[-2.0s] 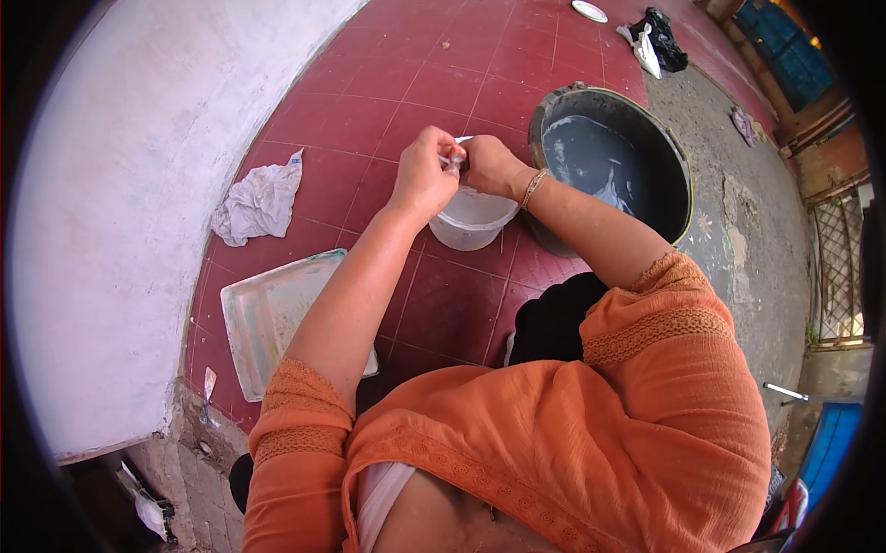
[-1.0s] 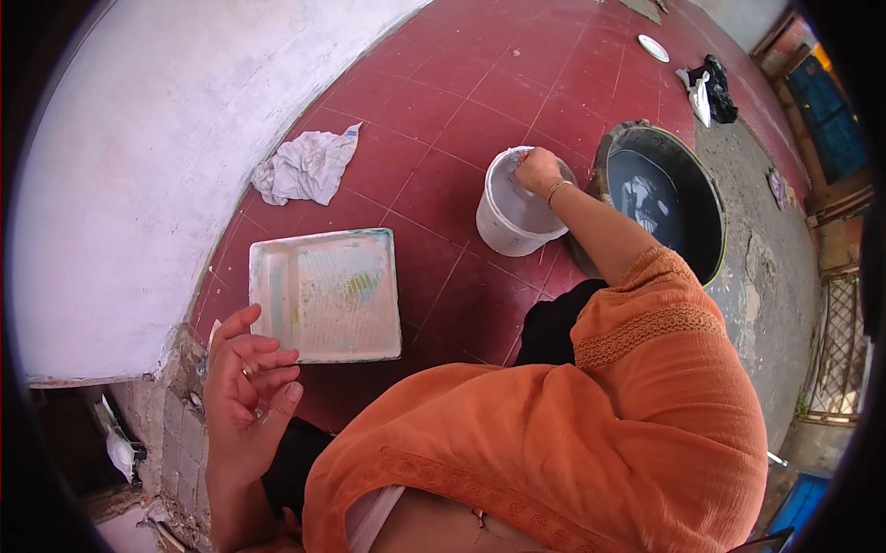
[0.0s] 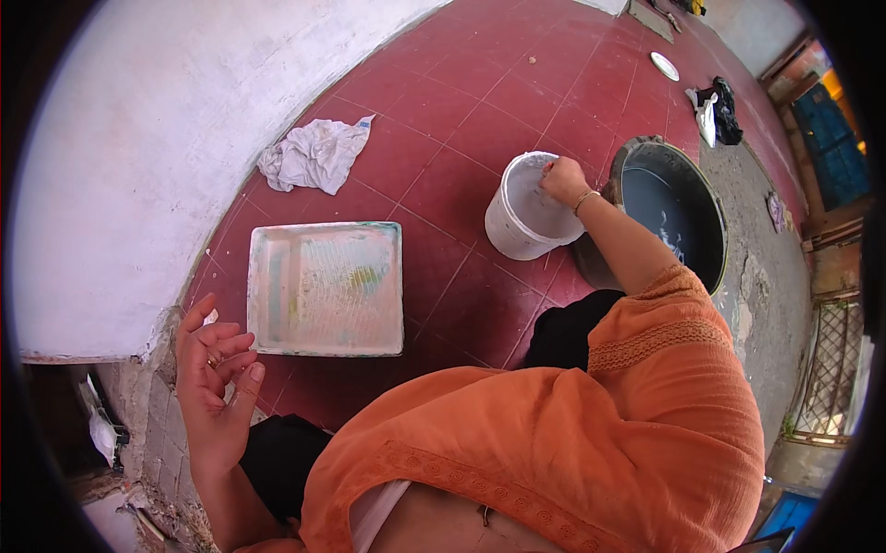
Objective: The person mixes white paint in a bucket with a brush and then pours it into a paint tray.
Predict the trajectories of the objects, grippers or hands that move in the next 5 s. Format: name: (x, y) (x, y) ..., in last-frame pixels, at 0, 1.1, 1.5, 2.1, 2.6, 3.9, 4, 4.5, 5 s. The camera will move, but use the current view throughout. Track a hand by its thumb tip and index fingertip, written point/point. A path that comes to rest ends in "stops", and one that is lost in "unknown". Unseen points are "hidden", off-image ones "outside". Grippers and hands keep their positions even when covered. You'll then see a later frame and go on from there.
wide paintbrush: (543, 185) (539, 188) (535, 207) (530, 202) (525, 198) (525, 200) (527, 212) (527, 199) (531, 182)
right hand: (538, 177)/(551, 179) (543, 180)/(549, 182) (531, 196)/(538, 202) (529, 194)/(532, 198) (520, 178)/(529, 183) (525, 183)/(526, 189) (522, 194)/(524, 199) (525, 181)/(527, 188) (537, 174)/(538, 179)

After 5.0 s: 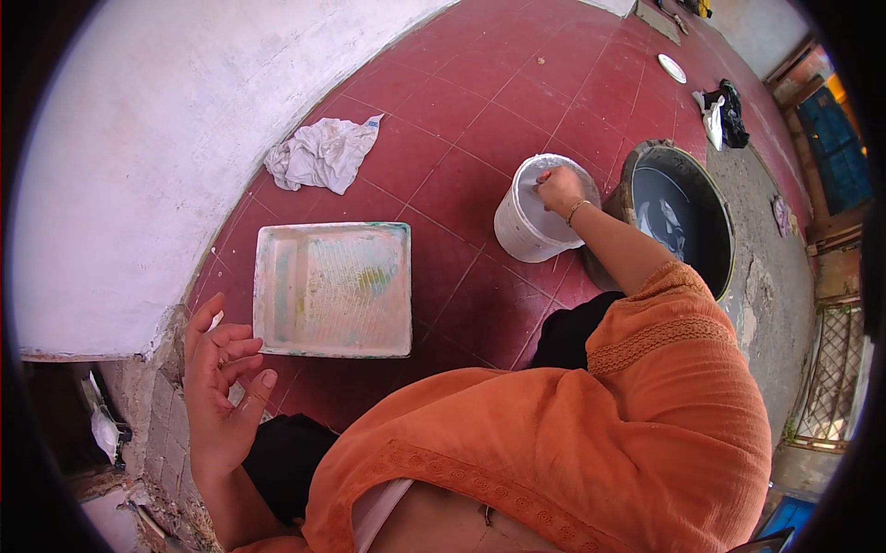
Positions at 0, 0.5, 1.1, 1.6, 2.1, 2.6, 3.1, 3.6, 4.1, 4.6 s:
wide paintbrush: (537, 184) (546, 185) (543, 187) (547, 200) (546, 216) (539, 219) (533, 206) (550, 216) (564, 221) (558, 213)
right hand: (544, 177)/(545, 181) (552, 177)/(557, 181) (549, 180)/(556, 181) (551, 198)/(558, 197) (540, 206)/(544, 210) (533, 202)/(537, 209) (528, 194)/(530, 197) (554, 187)/(557, 196) (575, 186)/(575, 183) (571, 183)/(568, 190)

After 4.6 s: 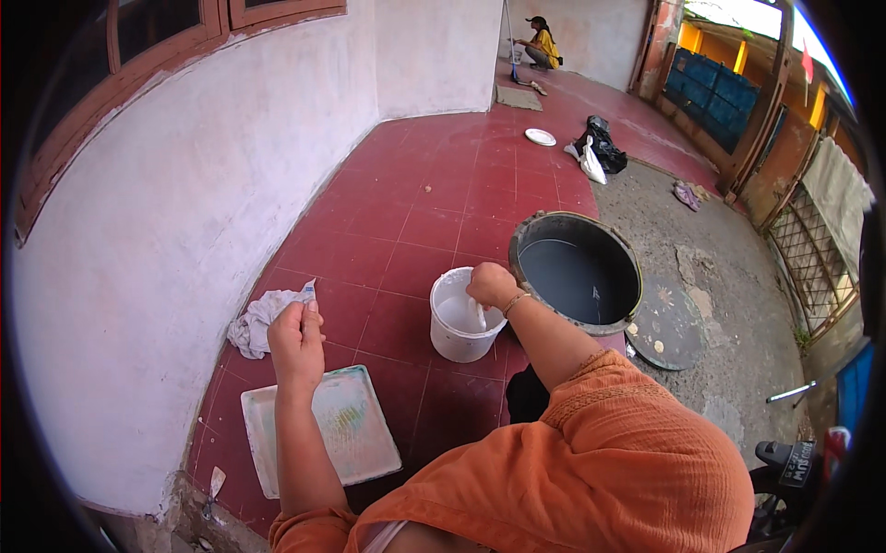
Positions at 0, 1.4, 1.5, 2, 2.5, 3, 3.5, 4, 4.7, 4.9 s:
wide paintbrush: (478, 312) (453, 317) (451, 313) hidden hidden hidden (466, 309) (475, 307) stops
left hand: (318, 300)/(316, 321) (272, 303)/(277, 317) (268, 305)/(271, 324) (248, 306)/(254, 322) (219, 307)/(262, 284) (273, 304)/(303, 290) (203, 314)/(255, 299) (216, 327)/(261, 294) (157, 356)/(133, 396) (169, 398)/(159, 419)
right hand: (477, 285)/(478, 291) (457, 308)/(460, 309) (454, 311)/(461, 310) (458, 305)/(460, 306) (461, 292)/(463, 293) (457, 291)/(460, 289) (454, 300)/(467, 308) (463, 297)/(474, 304) (470, 299)/(482, 305) (466, 296)/(477, 300)

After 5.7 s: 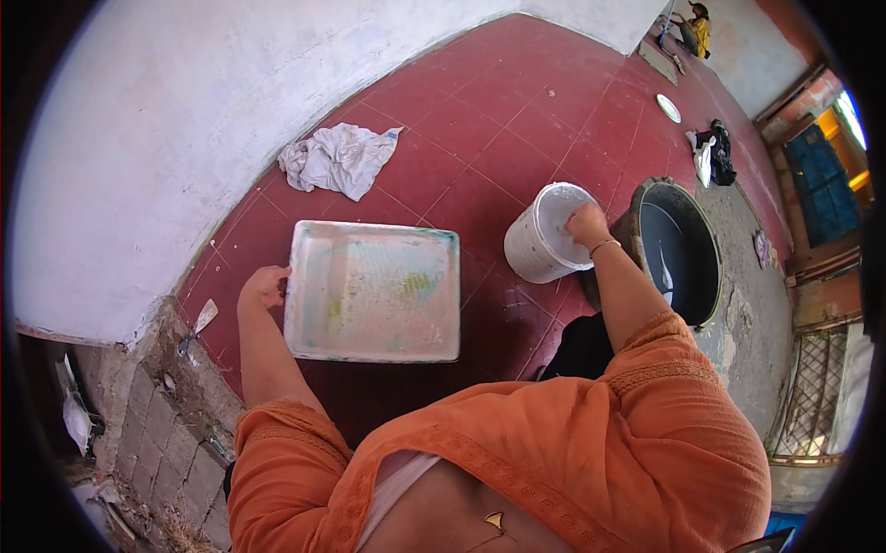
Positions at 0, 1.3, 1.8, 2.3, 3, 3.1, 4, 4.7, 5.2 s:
white paint tray: (374, 290) (428, 263) (426, 270) (424, 272) (411, 263) (404, 252) (451, 242) (433, 239) (392, 270)
wide paintbrush: (568, 235) (569, 223) (591, 210) (599, 208) (599, 210) (599, 210) (573, 170) (465, 244) (433, 254)
left hand: (288, 266)/(292, 267) (341, 270)/(348, 273) (338, 285)/(345, 283) (337, 288)/(345, 286) (324, 280)/(328, 278) (322, 279)/(326, 277) (434, 305)/(434, 307) (408, 292)/(414, 290) (357, 283)/(353, 276)
right hand: (570, 214)/(576, 215) (585, 203)/(584, 210) (632, 170)/(626, 192) (654, 177)/(641, 194) (652, 178)/(640, 196) (652, 178)/(638, 195) (638, 137)/(621, 154) (458, 277)/(466, 273) (456, 233)/(454, 233)

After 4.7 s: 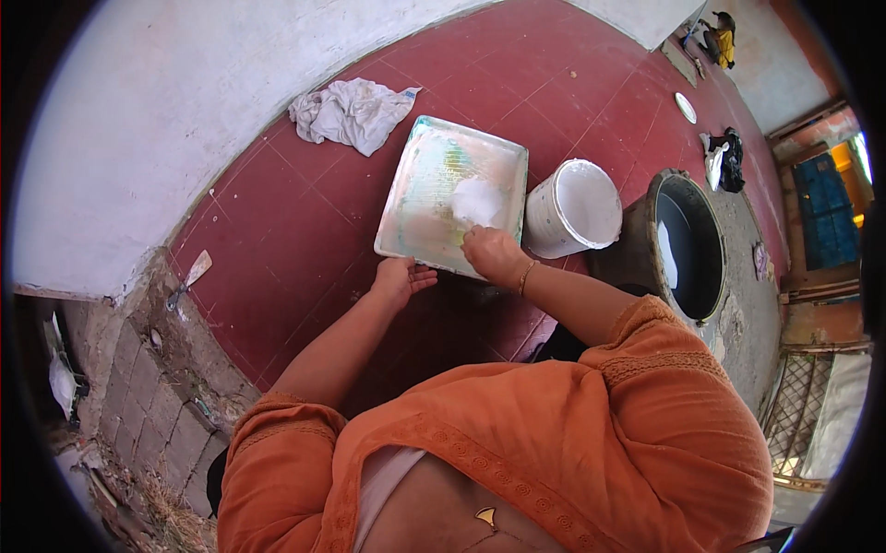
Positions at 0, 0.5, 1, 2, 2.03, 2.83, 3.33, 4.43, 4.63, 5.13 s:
white paint tray: (453, 198) (420, 221) (425, 260) (418, 255) (418, 255) (419, 252) (420, 243) stops
wide paintbrush: (476, 210) (445, 216) (406, 277) (398, 245) (397, 245) (423, 234) (441, 260) (564, 228) (582, 224) hidden
left hand: (412, 254)/(419, 253) (361, 240)/(356, 233) (342, 245)/(339, 236) (339, 224)/(335, 212) stops
right hand: (466, 242)/(475, 240) (472, 196)/(468, 197) (434, 260)/(447, 256) (433, 237)/(426, 231) (432, 241)/(421, 234) (457, 225)/(456, 223) (466, 248)/(471, 247) (591, 188)/(593, 188) (582, 205)/(585, 205) (585, 204)/(586, 206)

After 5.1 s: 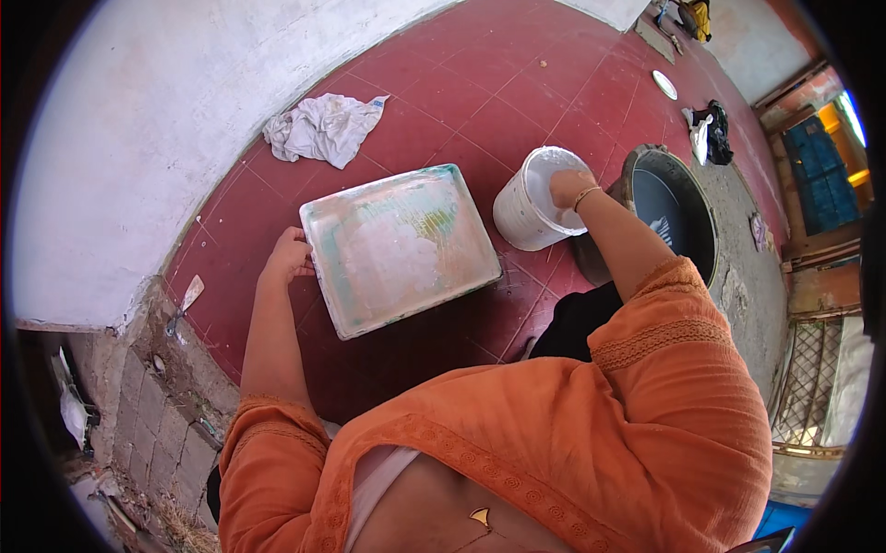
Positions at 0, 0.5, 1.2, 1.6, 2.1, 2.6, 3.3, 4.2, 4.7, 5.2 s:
white paint tray: (399, 249) (420, 235) stops
wide paintbrush: hidden hidden (523, 205) (525, 200) (529, 193) (538, 191) (559, 192) (565, 188) (572, 178) (543, 157)
left hand: (313, 243)/(311, 232) (352, 188)/(345, 174) (447, 204)/(444, 191) (454, 198)/(453, 186) (534, 199)/(530, 173) (539, 169)/(537, 164) (571, 161)/(566, 156) (581, 158)/(577, 152) (576, 159)/(580, 153) (534, 147)/(545, 125)
right hand: (561, 191)/(563, 193) (556, 195)/(555, 195) (541, 196)/(537, 193) (542, 185)/(539, 183) (534, 183)/(539, 189) (613, 135)/(599, 147) (644, 170)/(633, 172) (644, 203)/(633, 206) (578, 171)/(576, 171) (555, 159)/(553, 158)

